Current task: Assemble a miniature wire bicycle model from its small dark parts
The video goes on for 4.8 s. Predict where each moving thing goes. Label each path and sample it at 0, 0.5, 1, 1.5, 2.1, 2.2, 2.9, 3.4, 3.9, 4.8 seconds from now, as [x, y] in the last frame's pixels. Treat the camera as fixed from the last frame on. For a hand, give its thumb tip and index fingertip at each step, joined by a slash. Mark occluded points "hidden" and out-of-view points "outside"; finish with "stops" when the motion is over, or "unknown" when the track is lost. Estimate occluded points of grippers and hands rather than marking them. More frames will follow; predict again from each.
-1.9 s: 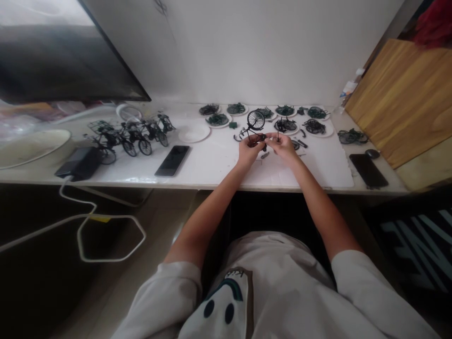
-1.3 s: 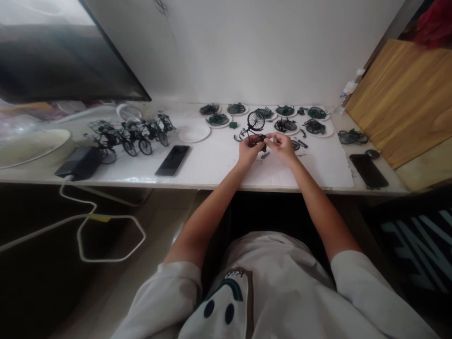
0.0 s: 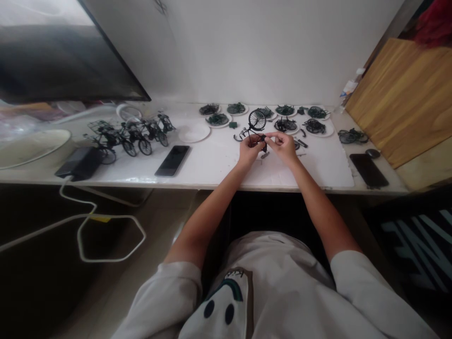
right hand: [264, 138]/[265, 137] [263, 139]/[265, 137] [263, 138]/[267, 138] [263, 138]/[267, 138] [271, 133]/[270, 136] [268, 134]/[268, 138] [264, 139]/[266, 142] stops

